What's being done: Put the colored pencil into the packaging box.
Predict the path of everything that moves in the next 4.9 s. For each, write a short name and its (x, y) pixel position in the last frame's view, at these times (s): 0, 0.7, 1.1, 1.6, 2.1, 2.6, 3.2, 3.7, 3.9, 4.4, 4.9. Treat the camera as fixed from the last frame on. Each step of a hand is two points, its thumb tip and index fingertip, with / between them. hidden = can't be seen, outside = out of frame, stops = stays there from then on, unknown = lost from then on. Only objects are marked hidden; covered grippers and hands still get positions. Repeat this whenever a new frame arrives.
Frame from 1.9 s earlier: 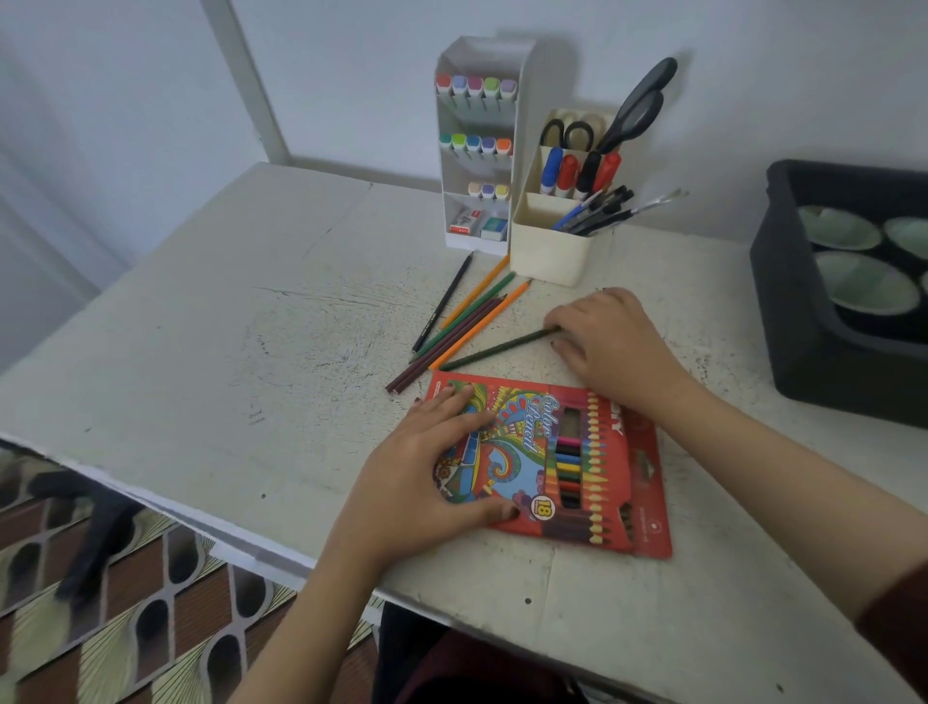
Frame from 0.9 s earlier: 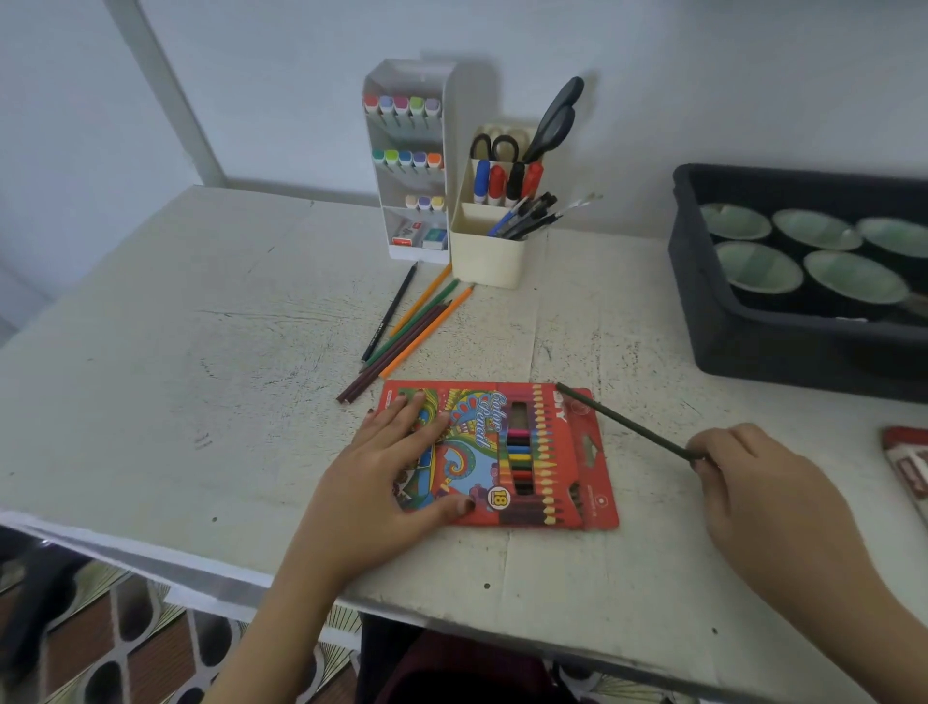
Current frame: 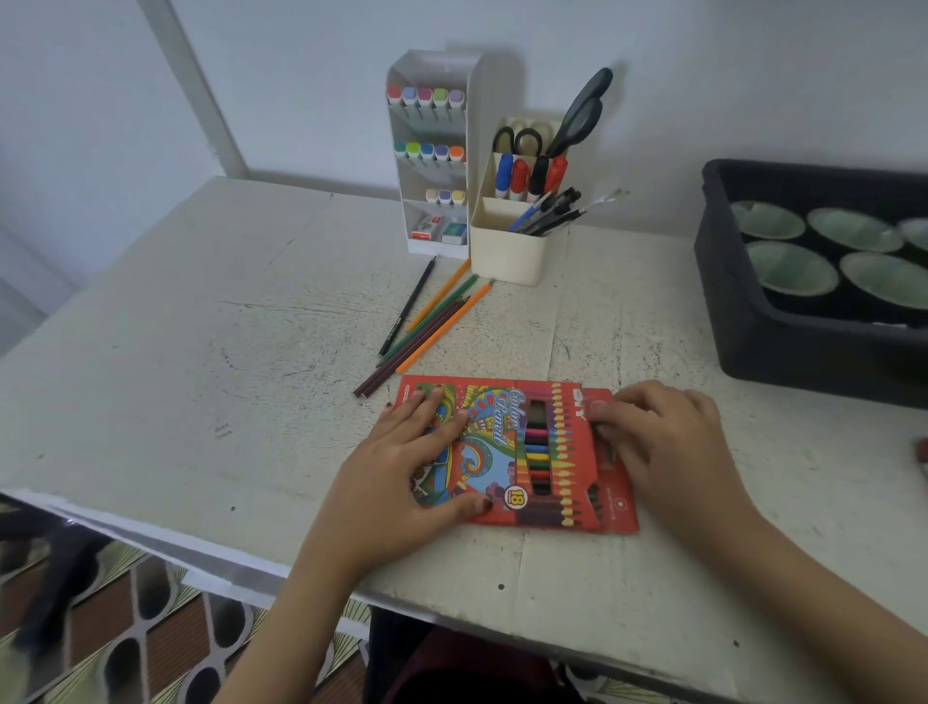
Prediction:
bright orange colored pencil: (447, 327) (447, 327) (447, 327) (447, 327) (440, 335) (486, 352) (658, 433) (670, 452) (665, 453) (651, 436) (593, 419)
right hand: (602, 422)/(595, 416) (627, 427)/(620, 407) (618, 461)/(605, 390) (562, 360)/(553, 335) (479, 316)/(467, 297) (540, 351)/(535, 353) (722, 457)/(698, 451) (719, 473)/(706, 473) (707, 466)/(695, 467) (686, 439)/(678, 434) (606, 429)/(591, 416)

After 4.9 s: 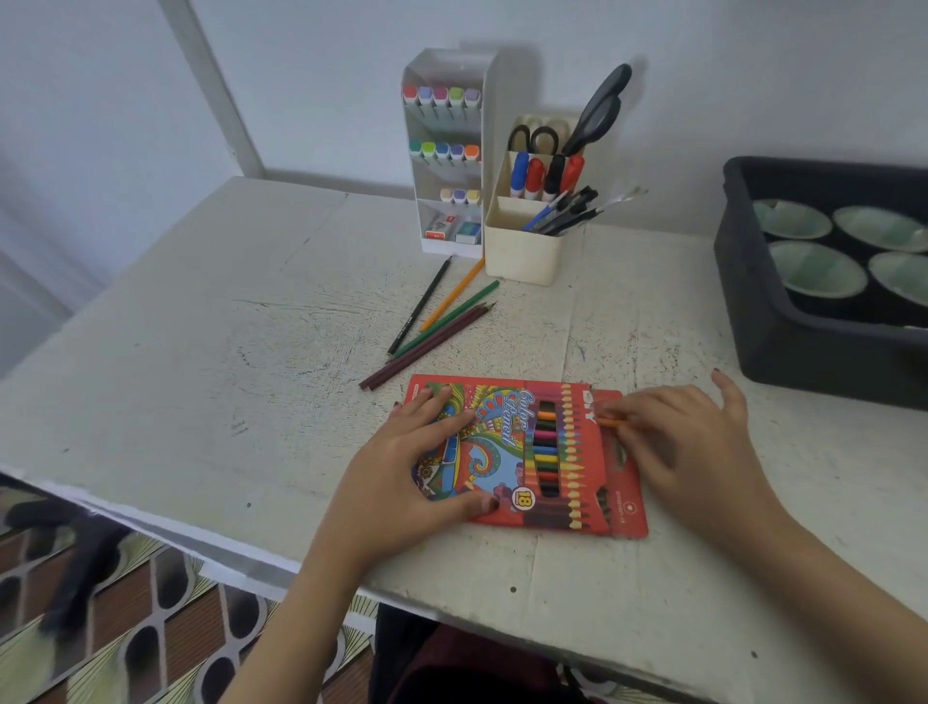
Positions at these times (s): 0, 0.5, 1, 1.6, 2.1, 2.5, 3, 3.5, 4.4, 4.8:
brown colored pencil: (432, 345) (432, 345) (432, 345) (432, 345) (447, 358) (543, 363) (695, 434) (621, 415) hidden hidden
right hand: (621, 433)/(606, 419) (630, 418)/(635, 379) (585, 459)/(619, 372) (519, 343)/(508, 301) (499, 334)/(506, 339) (608, 361)/(599, 362) (772, 458)/(751, 453) (660, 411)/(641, 412) (572, 442)/(617, 364) (592, 461)/(609, 387)

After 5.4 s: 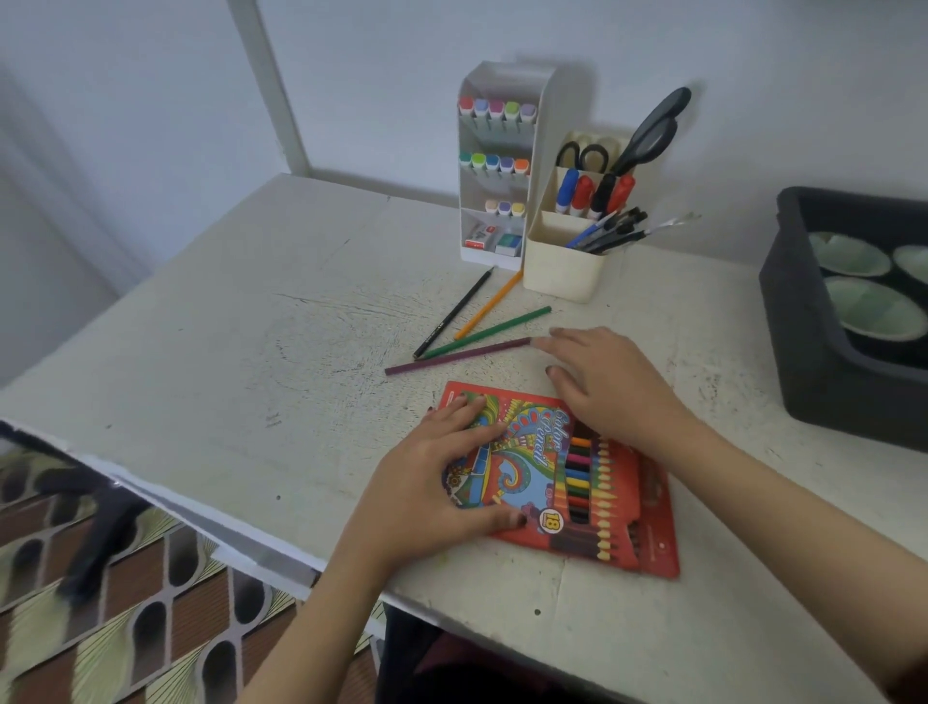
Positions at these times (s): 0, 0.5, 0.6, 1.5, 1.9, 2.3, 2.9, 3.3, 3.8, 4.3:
purple colored pencil: (463, 354) (485, 363) (504, 368) (721, 474) (644, 425) (644, 432) hidden hidden hidden hidden
green colored pencil: (483, 334) (483, 334) (483, 334) (483, 334) (483, 334) (483, 334) (483, 334) (483, 334) (470, 332) (705, 356)
right hand: (549, 363)/(530, 330) (546, 354)/(546, 361) (568, 357)/(561, 359) (777, 492)/(751, 485) (656, 424)/(636, 421) (632, 449)/(671, 391) (618, 423)/(659, 370) (489, 347)/(467, 326) (475, 330)/(473, 332) (718, 335)/(745, 293)

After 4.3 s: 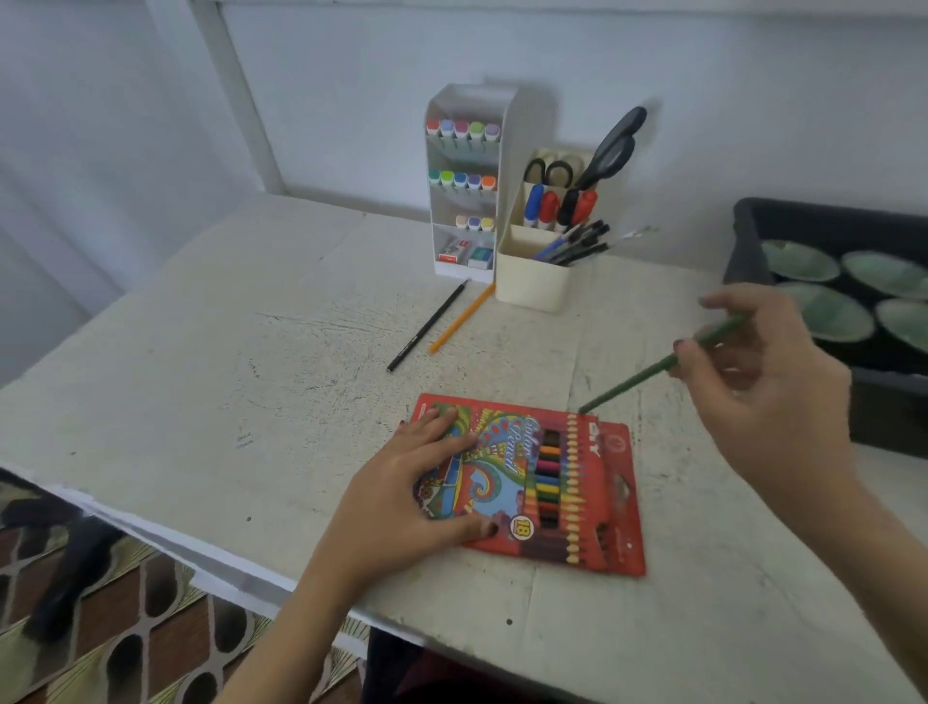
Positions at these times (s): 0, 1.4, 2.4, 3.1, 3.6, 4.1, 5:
green colored pencil: (667, 363) (622, 435) hidden hidden hidden hidden hidden
yellow-orange colored pencil: (463, 319) (463, 319) (459, 317) (467, 341) (471, 343) (440, 340) (678, 451)
right hand: (677, 343)/(699, 302) (603, 464)/(661, 402) (495, 316)/(461, 291) (479, 345)/(463, 355) (492, 350)/(470, 355) (468, 341)/(439, 334) (671, 460)/(664, 454)

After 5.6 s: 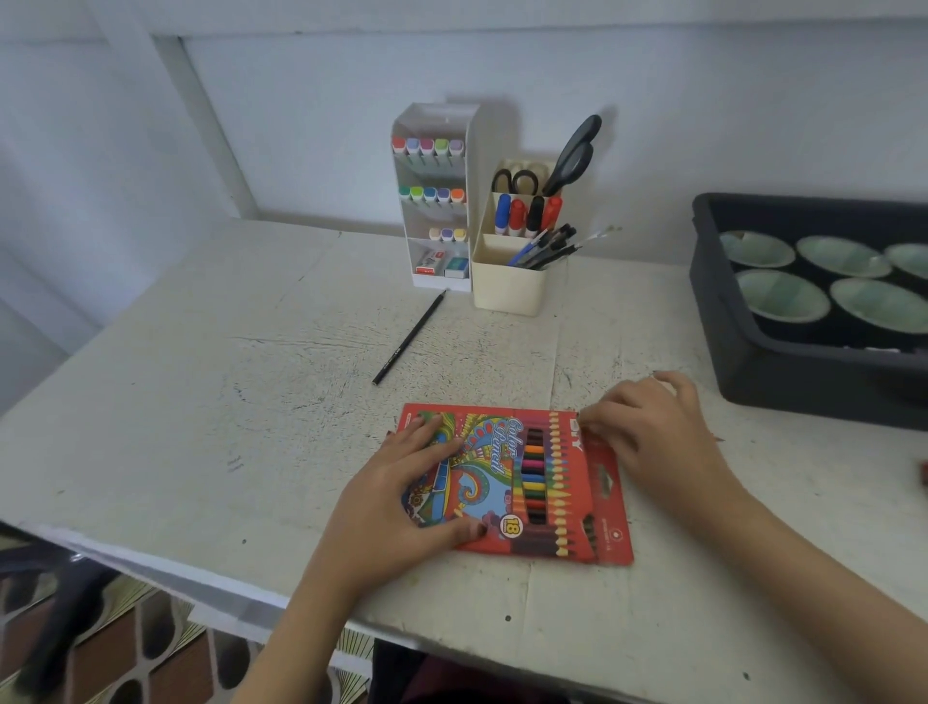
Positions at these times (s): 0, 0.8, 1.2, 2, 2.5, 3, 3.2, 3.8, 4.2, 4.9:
black colored pencil: (410, 337) (410, 337) (410, 337) (410, 337) (417, 361) (578, 400) (622, 417) (647, 448) (647, 423) (615, 422)
right hand: (594, 426)/(586, 426) (573, 427)/(606, 358) (582, 445)/(609, 395) (462, 343)/(431, 317) (433, 353)/(420, 347) (589, 401)/(580, 401) (641, 430)/(628, 423) (663, 457)/(648, 454) (667, 430)/(648, 425) (603, 425)/(643, 377)

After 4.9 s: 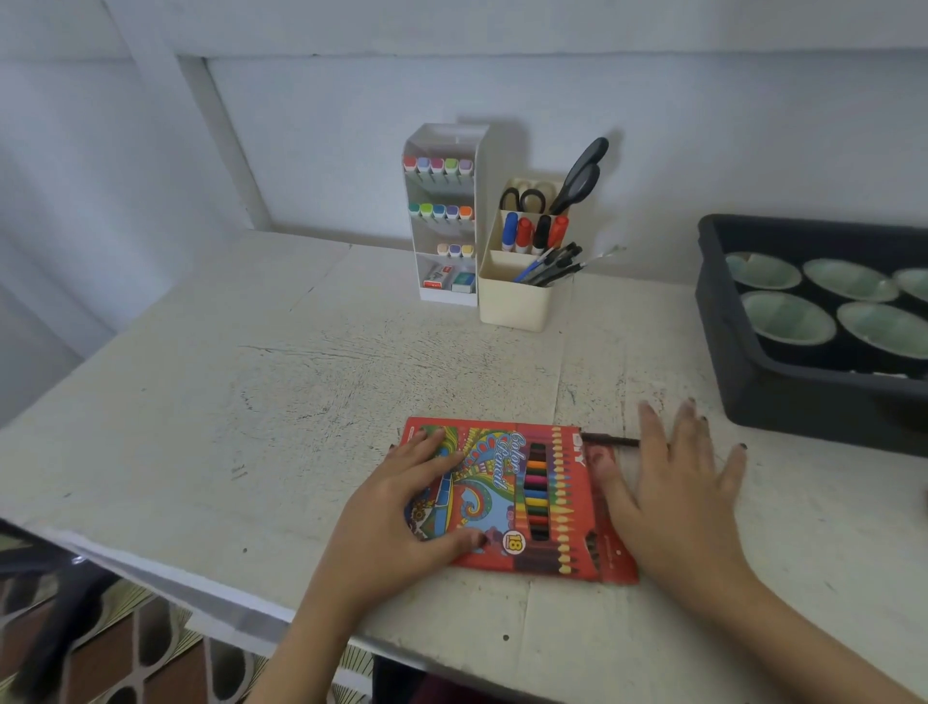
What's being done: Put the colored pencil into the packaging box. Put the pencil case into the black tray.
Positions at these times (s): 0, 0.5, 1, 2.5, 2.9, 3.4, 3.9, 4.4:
black colored pencil: (618, 441) (598, 436) (600, 433) hidden hidden hidden hidden hidden
red colored pencil box: (513, 498) (513, 498) (513, 498) (542, 521) (749, 562) (869, 635) (888, 620) (888, 620)
left hand: (491, 539)/(472, 445) (492, 543)/(471, 448) (497, 541)/(476, 448) (502, 443)/(496, 466) (659, 505)/(670, 510) (784, 591)/(760, 585) outside outside
right hand: (605, 444)/(647, 396) (561, 457)/(599, 385) (576, 447)/(633, 389) (669, 530)/(707, 476) (831, 600)/(834, 582) outside outside outside

